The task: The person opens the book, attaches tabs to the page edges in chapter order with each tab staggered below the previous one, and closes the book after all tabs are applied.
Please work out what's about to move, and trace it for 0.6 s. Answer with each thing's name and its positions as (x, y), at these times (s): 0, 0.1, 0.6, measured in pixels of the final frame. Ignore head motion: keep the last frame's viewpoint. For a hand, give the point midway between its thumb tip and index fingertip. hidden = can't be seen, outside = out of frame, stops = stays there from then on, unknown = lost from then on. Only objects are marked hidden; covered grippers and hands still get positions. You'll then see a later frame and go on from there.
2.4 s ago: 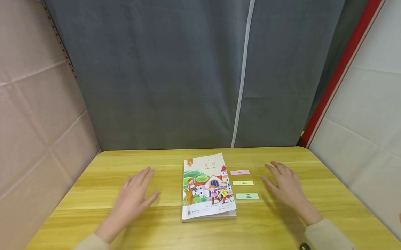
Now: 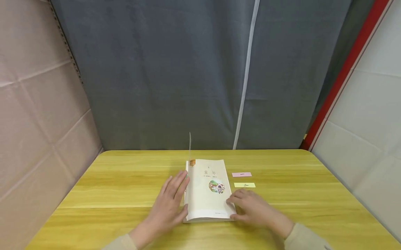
illustrated paperback book: (207, 190) (206, 190) (197, 189)
left hand: (186, 194) (185, 194) (168, 190)

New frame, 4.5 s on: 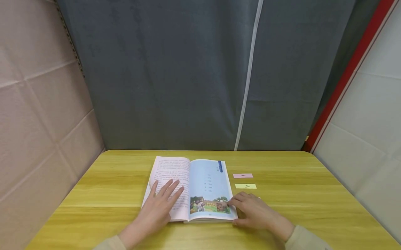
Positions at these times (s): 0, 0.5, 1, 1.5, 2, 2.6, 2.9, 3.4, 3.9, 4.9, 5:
left hand: (173, 201) (184, 210) (196, 212) (195, 210) (192, 209) (194, 208) (191, 204) (187, 207) (194, 215) (192, 211) (192, 211)

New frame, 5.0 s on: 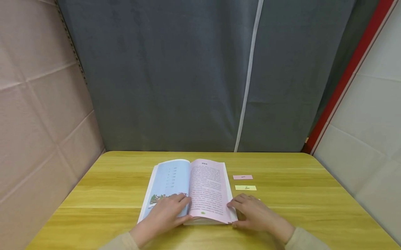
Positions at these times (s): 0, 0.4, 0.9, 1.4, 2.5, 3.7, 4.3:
left hand: (191, 212) (192, 208) (187, 204) (188, 208) (196, 215) (190, 206) (179, 209)

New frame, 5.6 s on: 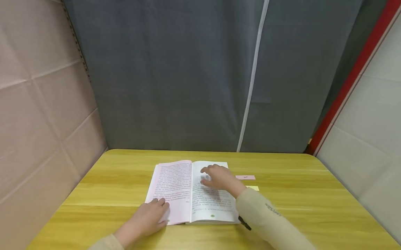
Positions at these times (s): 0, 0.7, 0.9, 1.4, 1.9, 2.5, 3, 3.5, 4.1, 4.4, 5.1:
right hand: (201, 179) (189, 178) (187, 178) (187, 179) (187, 181) (187, 184) (187, 188) (187, 191) (186, 196) (186, 197) (186, 203)

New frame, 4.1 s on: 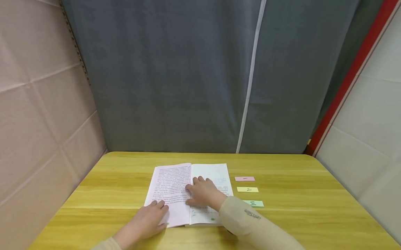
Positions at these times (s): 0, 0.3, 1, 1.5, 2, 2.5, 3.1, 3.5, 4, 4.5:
left hand: (166, 221) (166, 221) (166, 221) (166, 221) (166, 222) (165, 221) (166, 221) (166, 221) (166, 219) (194, 201)
right hand: (185, 198) (185, 199) (185, 204) (185, 207) (185, 213) (185, 214) (191, 205) (206, 193) (226, 184) (243, 179)

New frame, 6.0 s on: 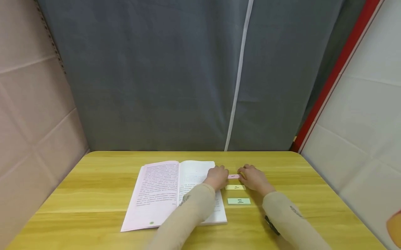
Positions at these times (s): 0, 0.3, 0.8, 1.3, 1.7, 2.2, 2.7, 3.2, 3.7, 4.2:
pink paper tab: (234, 176) (234, 176) (234, 178) (235, 178) (237, 176) (234, 172) (227, 173) (219, 181) (209, 190) (203, 196)
left hand: (226, 180) (226, 181) (227, 181) (227, 181) (230, 179) (225, 175) (218, 176) (208, 186) (198, 195) (192, 202)
right hand: (239, 177) (239, 178) (240, 179) (240, 180) (241, 178) (239, 174) (235, 177) (226, 186) (217, 193) (211, 200)

